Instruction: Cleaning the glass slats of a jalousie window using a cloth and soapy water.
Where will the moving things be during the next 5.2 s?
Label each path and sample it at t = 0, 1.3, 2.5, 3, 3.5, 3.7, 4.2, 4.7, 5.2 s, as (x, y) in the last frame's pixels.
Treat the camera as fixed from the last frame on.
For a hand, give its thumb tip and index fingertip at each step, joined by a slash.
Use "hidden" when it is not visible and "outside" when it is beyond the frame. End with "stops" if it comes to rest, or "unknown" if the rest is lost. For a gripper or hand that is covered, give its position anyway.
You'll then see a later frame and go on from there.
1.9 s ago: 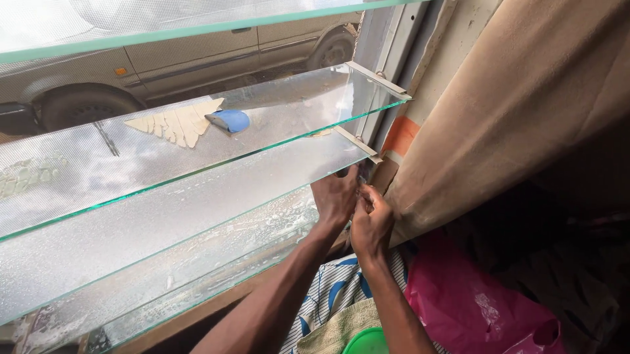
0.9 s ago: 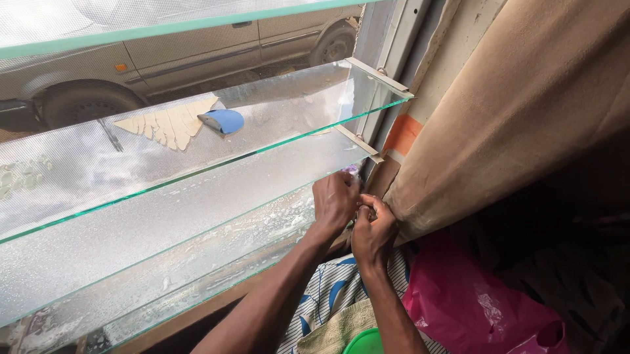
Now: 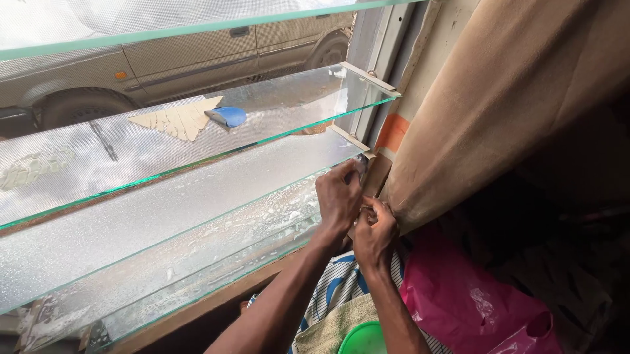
purple cloth: (361, 163) (255, 218) hidden hidden outside outside (16, 340) (204, 241) (295, 193)
left hand: (355, 169)/(354, 161) (207, 234)/(201, 232) (75, 347)/(83, 332) outside/(9, 350) outside outside outside outside/(29, 339) (77, 325)/(80, 320)
right hand: (363, 211)/(360, 198) (252, 224)/(252, 223) (85, 290)/(105, 270) (176, 246)/(163, 238) outside (18, 321)/(6, 327) (36, 350)/(21, 350) (74, 306)/(74, 288) (297, 191)/(298, 193)

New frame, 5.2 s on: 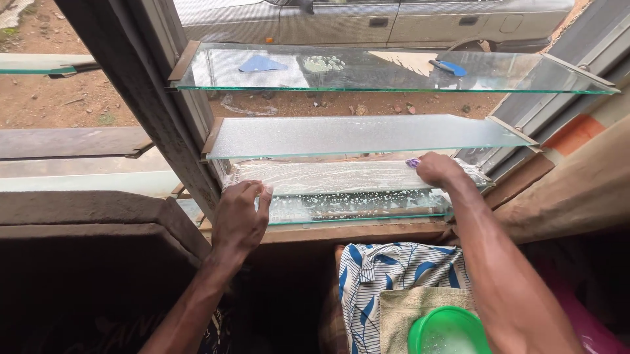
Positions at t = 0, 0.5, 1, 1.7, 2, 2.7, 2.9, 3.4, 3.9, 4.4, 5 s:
purple cloth: (413, 162) (310, 181) (431, 165) (439, 159) (408, 171) (312, 194) (344, 196) (388, 229) (441, 271) (478, 345) outside
left hand: (266, 186)/(260, 187) (287, 149)/(277, 168) (292, 157)/(281, 166) (292, 162)/(277, 167) (294, 166)/(278, 165) (289, 175)/(283, 180) (322, 182)/(322, 189) (357, 189)/(368, 204) (419, 218)/(430, 231) (481, 324)/(473, 318) (469, 321)/(464, 320)
right hand: (418, 160)/(415, 164) (326, 193)/(303, 179) (430, 156)/(432, 173) (424, 161)/(428, 155) (393, 179)/(398, 166) (313, 195)/(297, 180) (357, 188)/(339, 173) (403, 233)/(399, 213) (490, 307)/(471, 281) outside/(497, 334) (472, 353)/(462, 335)

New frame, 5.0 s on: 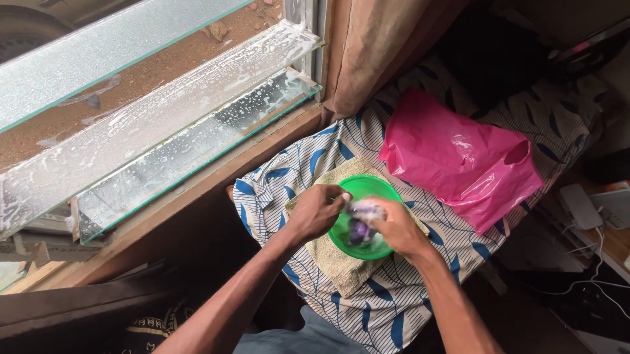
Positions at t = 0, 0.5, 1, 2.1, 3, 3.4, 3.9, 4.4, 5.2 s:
purple cloth: (361, 223) (369, 218) (369, 215) (372, 213) (365, 213) (364, 208) (376, 204) (372, 191) (374, 202)
left hand: (345, 197)/(346, 197) (364, 202)/(356, 208) (345, 209)/(349, 202) (363, 196)/(357, 195) (355, 192)/(360, 191) (349, 199)/(361, 194) (355, 199)/(358, 201) (376, 197)/(375, 190) (362, 179)/(361, 185)
right hand: (361, 220)/(350, 210) (387, 217)/(372, 200) (366, 209)/(363, 197) (384, 210)/(380, 199) (399, 213)/(386, 214) (380, 213)/(381, 208) (392, 198)/(388, 196) (374, 216)/(378, 195) (400, 203)/(394, 192)

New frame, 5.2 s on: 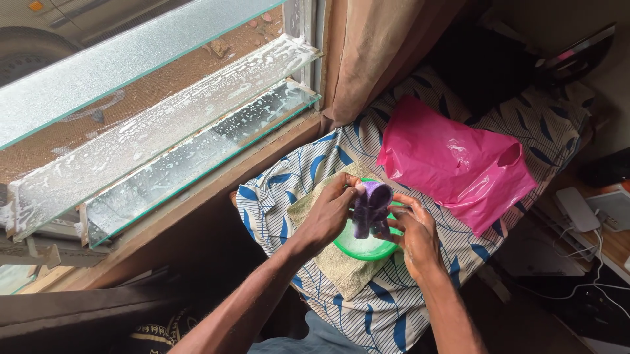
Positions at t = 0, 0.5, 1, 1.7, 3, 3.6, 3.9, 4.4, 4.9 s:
purple cloth: (372, 208) (366, 198) (286, 121) (171, 49) (86, 95) outside outside outside outside
frosted glass slat: (120, 61) (120, 61) (120, 61) (125, 97) (101, 83) (105, 83) (77, 85) (99, 102) (111, 96)
glass slat with stickers: hidden hidden outside (74, 8) outside stops
clear glass slat: (200, 162) (200, 162) (200, 162) (195, 168) (196, 174) (201, 176) stops
left hand: (360, 186)/(360, 191) (341, 186)/(338, 184) (252, 105)/(275, 115) (71, 123)/(101, 119) outside outside outside outside outside
right hand: (397, 209)/(392, 199) (380, 207)/(373, 174) (305, 122)/(295, 103) (178, 33)/(173, 16) (72, 113)/(65, 88) outside outside outside/(19, 161) outside

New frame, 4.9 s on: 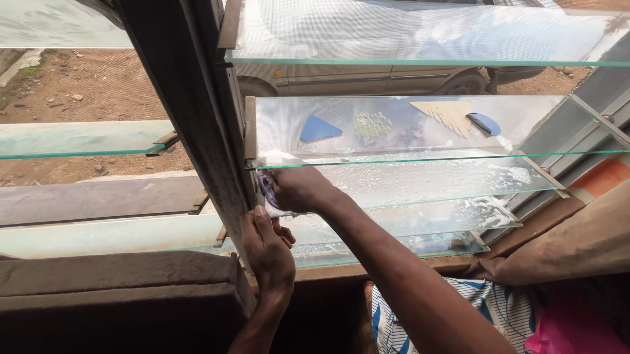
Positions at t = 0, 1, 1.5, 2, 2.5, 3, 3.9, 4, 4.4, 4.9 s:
purple cloth: (269, 189) (269, 192) (339, 179) (285, 179) (474, 170) (521, 179) (527, 178) (523, 175) (527, 180) (487, 182)
frosted glass slat: (399, 186) (414, 182) (407, 181) (404, 180) (405, 186) (418, 189) stops
left hand: (257, 209)/(274, 220) (256, 213)/(274, 221) (252, 211)/(270, 225) (257, 210)/(274, 220) (263, 215)/(281, 229) (389, 180)/(372, 196) (385, 189)/(359, 164) (384, 188)/(358, 162) (382, 191)/(356, 163) (376, 193)/(352, 164)
right hand: (269, 184)/(273, 184) (273, 211)/(259, 194) (332, 197)/(322, 177) (264, 198)/(271, 168) (453, 173)/(444, 165) (504, 176)/(512, 162) (518, 175)/(533, 173) (520, 163)/(529, 158) (524, 184)/(532, 177) (481, 184)/(469, 159)

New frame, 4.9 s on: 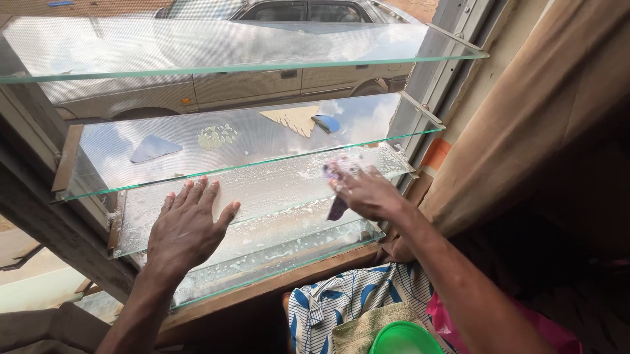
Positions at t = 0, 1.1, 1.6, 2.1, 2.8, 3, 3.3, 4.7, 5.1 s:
purple cloth: (341, 181) (273, 187) (379, 158) (405, 184) (395, 159) (395, 162) (354, 181) (362, 175) (358, 181)
frosted glass slat: (264, 197) (273, 190) (269, 193) (272, 189) (274, 183) (273, 185) stops
glass slat with stickers: (251, 142) (257, 136) (254, 131) (258, 129) (254, 130) (253, 130) (252, 132) (253, 126) (260, 130)
left hand: (232, 209)/(212, 183) (211, 212)/(217, 192) (217, 191)/(212, 202) (230, 193)/(207, 205) (228, 193)/(215, 195) (225, 192)/(215, 197) (226, 192)/(217, 193) (227, 180)/(228, 186) (234, 178)/(230, 184)
right hand: (331, 184)/(326, 162) (267, 201)/(259, 184) (375, 167)/(367, 151) (416, 176)/(418, 169) (404, 162)/(409, 157) (401, 166)/(403, 164) (364, 158)/(365, 171) (376, 144)/(374, 152) (378, 161)/(375, 168)

